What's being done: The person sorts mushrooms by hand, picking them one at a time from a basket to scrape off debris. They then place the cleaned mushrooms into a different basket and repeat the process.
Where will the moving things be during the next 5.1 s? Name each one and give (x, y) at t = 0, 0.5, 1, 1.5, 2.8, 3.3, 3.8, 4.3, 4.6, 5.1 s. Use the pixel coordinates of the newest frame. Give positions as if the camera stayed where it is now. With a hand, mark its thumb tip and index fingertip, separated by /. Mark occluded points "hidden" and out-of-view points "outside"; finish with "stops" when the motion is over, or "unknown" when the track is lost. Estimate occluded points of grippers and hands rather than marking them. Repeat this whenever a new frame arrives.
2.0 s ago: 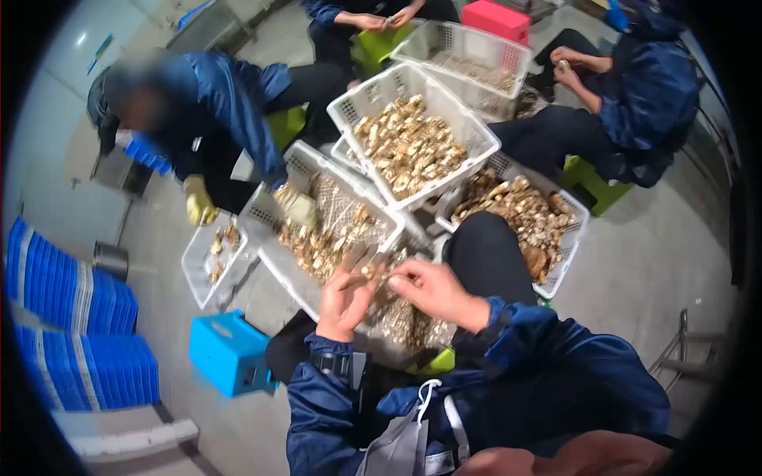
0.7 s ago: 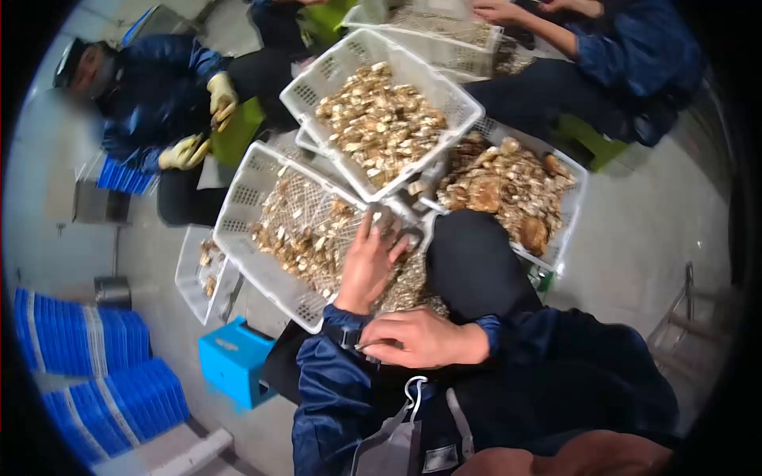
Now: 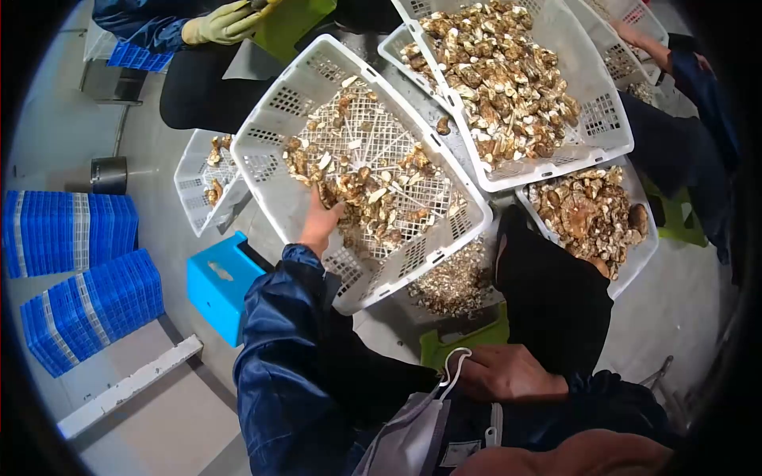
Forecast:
small paring knife: hidden hidden hidden hidden (419, 383) (418, 381) (425, 380) (421, 379) (431, 366) (421, 377)
left hand: (343, 204)/(319, 185) (335, 192)/(322, 175) (352, 204)/(338, 195) (406, 211)/(411, 199) (408, 376)/(407, 350) (411, 370)/(405, 358) (413, 374)/(407, 354) (417, 371)/(411, 351) (414, 373)/(408, 350) (407, 367)/(402, 348)
right hand: (457, 386)/(462, 372) (466, 387)/(467, 370) (466, 381)/(466, 365) (467, 383)/(466, 365) (423, 395)/(427, 382) (420, 392)/(426, 379) (423, 391)/(428, 379) (421, 389)/(426, 375) (426, 371)/(439, 375) (421, 393)/(432, 383)

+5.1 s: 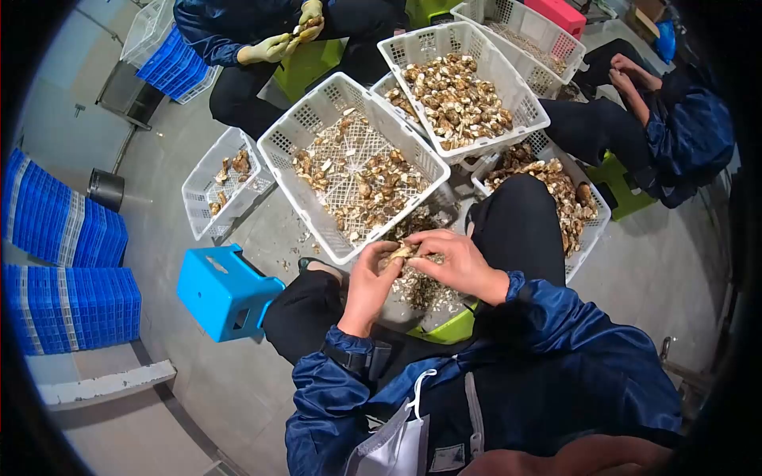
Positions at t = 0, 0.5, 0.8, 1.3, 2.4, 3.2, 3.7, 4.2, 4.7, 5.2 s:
small paring knife: (413, 245) (423, 239) (414, 244) (424, 240) (412, 234) (427, 229) (418, 237) stops
slender pale-stemmed mushroom: (401, 252) (403, 259) (400, 252) (405, 254) (391, 238) (397, 243) (395, 243) (408, 248) stops
left hand: (400, 260)/(394, 245) (410, 267)/(403, 253) (401, 261)/(392, 247) (408, 263)/(394, 248) (382, 244)/(380, 228) (389, 246)/(390, 227) (400, 252)/(392, 234) (414, 262)/(408, 240) stops
right hand: (415, 263)/(423, 257) (420, 247)/(426, 247) (416, 263)/(425, 258) (420, 244)/(422, 242) (418, 248)/(429, 243) (432, 235)/(436, 230) (426, 250)/(430, 242) (430, 243)/(433, 239) (431, 241)/(435, 241) (424, 248)/(429, 242)

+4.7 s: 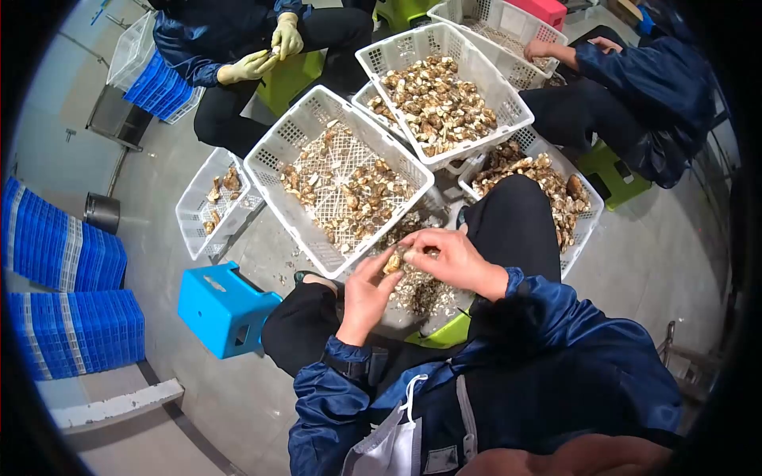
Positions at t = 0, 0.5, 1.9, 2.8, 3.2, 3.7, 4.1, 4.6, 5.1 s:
left hand: (402, 276)/(393, 248) (397, 275)/(392, 248) (396, 269)/(381, 244) (388, 267)/(382, 238) (391, 270)/(384, 241) (389, 272)/(386, 244) (395, 270)/(377, 242) (388, 263)/(383, 249) (379, 255)/(389, 252)

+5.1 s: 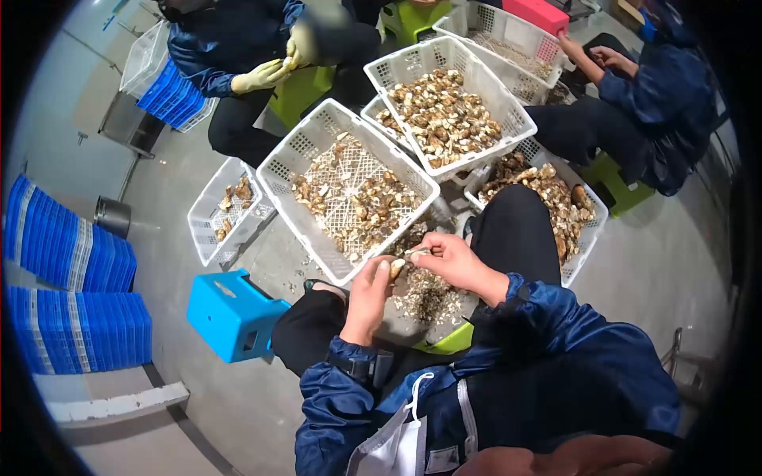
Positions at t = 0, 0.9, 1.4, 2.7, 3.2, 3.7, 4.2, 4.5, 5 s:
small paring knife: (416, 252) hidden hidden hidden hidden hidden hidden (416, 265) (403, 280)
slender pale-stemmed mushroom: (396, 267) (373, 265) (338, 186) (353, 198) stops
thick brown-capped mushroom: hidden hidden hidden hidden hidden hidden (377, 229) (393, 280) (390, 286)
left hand: (385, 262)/(396, 259) (370, 268)/(372, 254) (339, 185)/(338, 175) (340, 207)/(338, 195) (374, 219)/(377, 206) (395, 203)/(401, 192) (370, 216)/(380, 212) (395, 286)/(390, 272) (393, 292)/(387, 276)
right hand: (411, 257)/(420, 262) (425, 289)/(423, 283) (437, 303)/(434, 299) (440, 277)/(434, 271) (442, 284)/(435, 277) (442, 277)/(435, 270) (428, 282)/(432, 281) (423, 272)/(429, 267) (409, 281)/(408, 273)

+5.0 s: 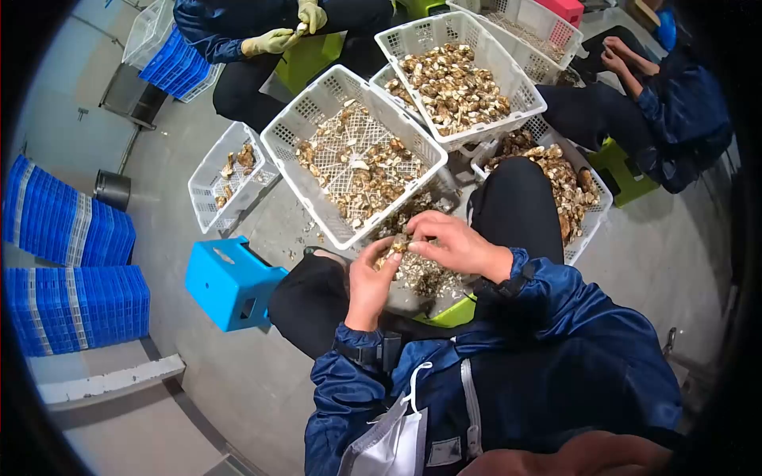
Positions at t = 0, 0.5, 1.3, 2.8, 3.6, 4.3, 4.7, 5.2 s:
small paring knife: (410, 240) (419, 237) (419, 237) (422, 226) stops
thick brown-capped mushroom: (395, 249) (401, 248) (405, 248) (406, 244) (399, 240) stops

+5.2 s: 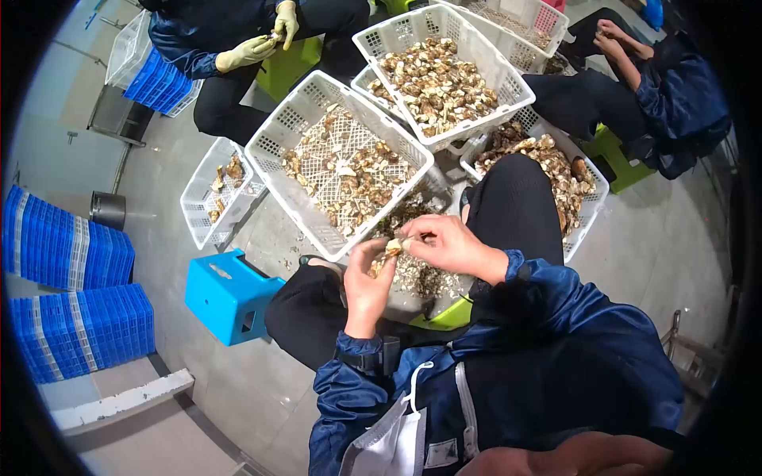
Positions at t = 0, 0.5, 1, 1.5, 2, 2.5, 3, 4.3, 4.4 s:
thick brown-capped mushroom: (389, 250) (392, 252) (389, 251) (395, 236) (401, 221) (365, 237) (393, 226) hidden hidden
left hand: (394, 259)/(381, 243) (394, 263)/(387, 248) (391, 260)/(382, 245) (377, 228)/(374, 220) (369, 192)/(397, 188) (346, 239)/(369, 226) (381, 221)/(390, 218) (367, 187)/(367, 173) (365, 190)/(364, 175)
right hand: (408, 245)/(407, 236) (409, 239)/(406, 237) (407, 243)/(404, 241) (428, 248)/(429, 244) (439, 257)/(441, 255) (421, 273)/(424, 271) (426, 288)/(430, 288) (440, 256)/(435, 249) (437, 254)/(435, 246)

